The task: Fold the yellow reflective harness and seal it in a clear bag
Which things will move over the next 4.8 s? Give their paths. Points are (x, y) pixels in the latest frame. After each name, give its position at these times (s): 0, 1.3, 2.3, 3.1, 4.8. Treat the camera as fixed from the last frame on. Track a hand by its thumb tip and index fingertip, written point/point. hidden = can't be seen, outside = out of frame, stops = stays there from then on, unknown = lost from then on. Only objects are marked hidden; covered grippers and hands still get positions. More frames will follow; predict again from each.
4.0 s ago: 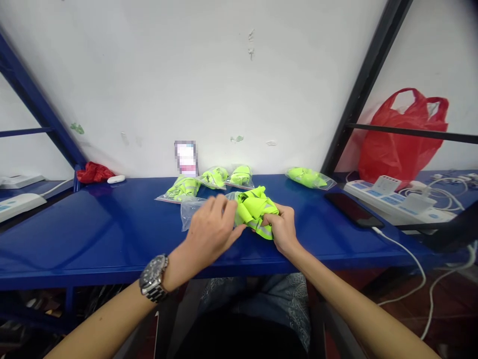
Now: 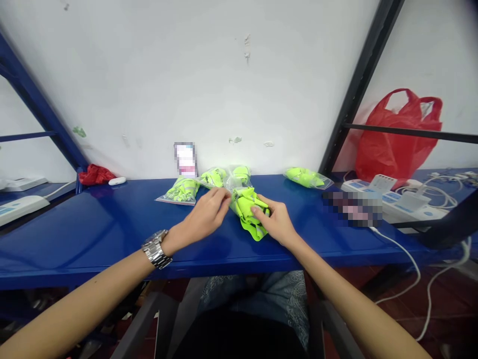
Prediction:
yellow reflective harness: (250, 211) (244, 207) (243, 208) (238, 204) (247, 208)
clear zip bag: (234, 188) (226, 190) (223, 193) (222, 198) (227, 198)
left hand: (232, 202)/(232, 202) (237, 200)/(234, 206) (235, 211)/(234, 213) (243, 222)/(244, 224) (248, 227)/(246, 234)
right hand: (251, 209)/(250, 196) (254, 222)/(245, 206) (252, 225)/(243, 208) (248, 221)/(241, 212) (257, 205)/(256, 198)

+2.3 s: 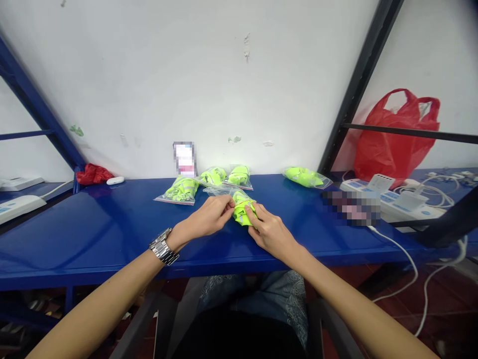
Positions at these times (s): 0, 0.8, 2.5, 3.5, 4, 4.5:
yellow reflective harness: (243, 207) (238, 203) (247, 207) (231, 200) (232, 198) (253, 194)
clear zip bag: (223, 191) (221, 197) (227, 197) (225, 200) (226, 201) (250, 197)
left hand: (235, 210)/(234, 212) (243, 221)/(244, 223) (248, 226)/(246, 233) (247, 219)/(245, 227) (257, 209)/(253, 217) (244, 182)/(238, 186)
right hand: (252, 224)/(242, 207) (248, 220)/(241, 211) (257, 204)/(255, 197) (248, 216)/(240, 214) (257, 205)/(250, 211) (265, 190)/(254, 177)

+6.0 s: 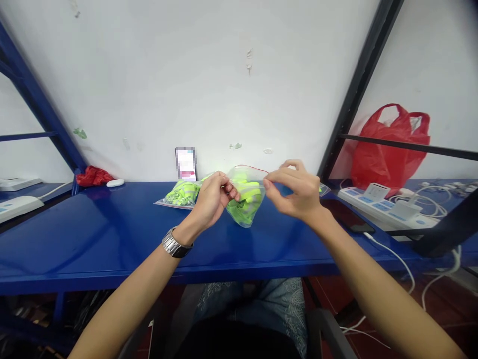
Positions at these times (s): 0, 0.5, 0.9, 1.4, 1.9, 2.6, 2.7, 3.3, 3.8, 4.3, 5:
yellow reflective harness: (244, 202) (241, 208) (243, 207) (243, 202) (246, 206) (246, 210) (245, 210) stops
clear zip bag: (245, 196) (241, 202) (243, 203) (243, 198) (246, 202) (246, 206) (246, 206) (244, 209) stops
left hand: (232, 179)/(225, 186) (230, 185)/(231, 172) (227, 187)/(230, 190) (230, 180)/(229, 180) (231, 190)/(224, 190) (227, 189)/(227, 190) (227, 189)/(227, 190) (230, 193)/(229, 194) (232, 193)/(231, 193) (231, 193)/(229, 194) (243, 192)/(243, 190)
right hand: (265, 182)/(262, 185) (255, 199)/(262, 197) (263, 190)/(264, 191) (261, 180)/(263, 183) (261, 189)/(261, 193) (265, 192)/(257, 170) (260, 192)/(254, 169) (239, 191)/(239, 192) (239, 191)/(240, 194) (238, 191)/(240, 193) (253, 191)/(253, 194)

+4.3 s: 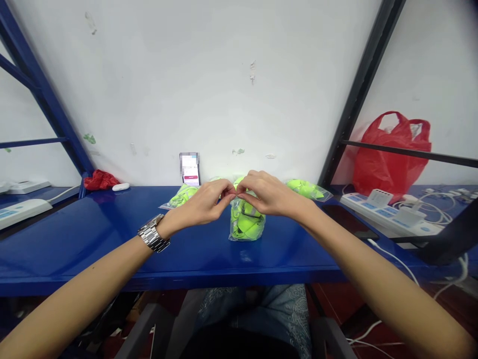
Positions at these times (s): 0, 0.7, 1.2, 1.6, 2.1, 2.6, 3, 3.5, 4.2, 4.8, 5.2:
left hand: (234, 197)/(233, 198) (246, 197)/(246, 195) (246, 196)/(244, 200) (246, 196)/(244, 200) (245, 196)/(244, 200) (245, 196)/(244, 202) (244, 197)/(243, 201) (248, 201)/(244, 205) (242, 201)/(237, 204) (237, 204)/(224, 208) (228, 205)/(215, 207)
right hand: (241, 196)/(243, 198) (256, 195)/(256, 199) (255, 197)/(254, 200) (253, 197)/(253, 200) (254, 197)/(254, 200) (258, 198)/(255, 201) (258, 199)/(255, 201) (255, 200)/(255, 205) (260, 201)/(261, 204) (259, 203)/(275, 206) (261, 205)/(272, 207)

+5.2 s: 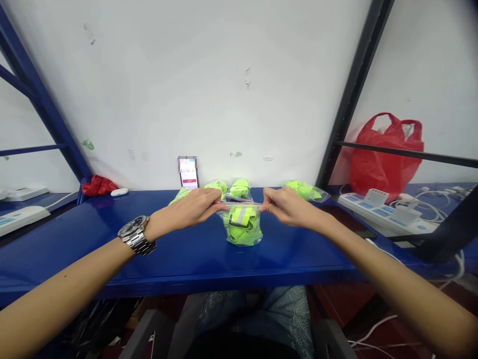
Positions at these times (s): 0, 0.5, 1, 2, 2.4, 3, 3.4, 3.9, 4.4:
yellow reflective harness: (243, 224) (245, 224) (255, 230) (256, 186) stops
clear zip bag: (243, 222) (245, 222) (251, 235) (256, 188) stops
bagged yellow harness: (304, 190) (304, 190) (304, 190) (304, 190) (298, 190) (286, 198) (266, 189) (210, 199) (217, 196)
left hand: (226, 208)/(213, 210) (225, 214)/(215, 218) (225, 244)/(215, 245) (221, 230)/(212, 237) (221, 230)/(212, 238) (220, 230)/(211, 238) (226, 221)/(227, 216) (201, 179)/(208, 181) (206, 178)/(217, 179)
right hand: (259, 207)/(270, 209) (254, 213)/(273, 209) (278, 248)/(254, 234) (253, 199)/(255, 186) (305, 196)/(302, 187) (283, 206)/(287, 187) (270, 193)/(275, 177) (247, 201)/(250, 205) (239, 219)/(238, 198)

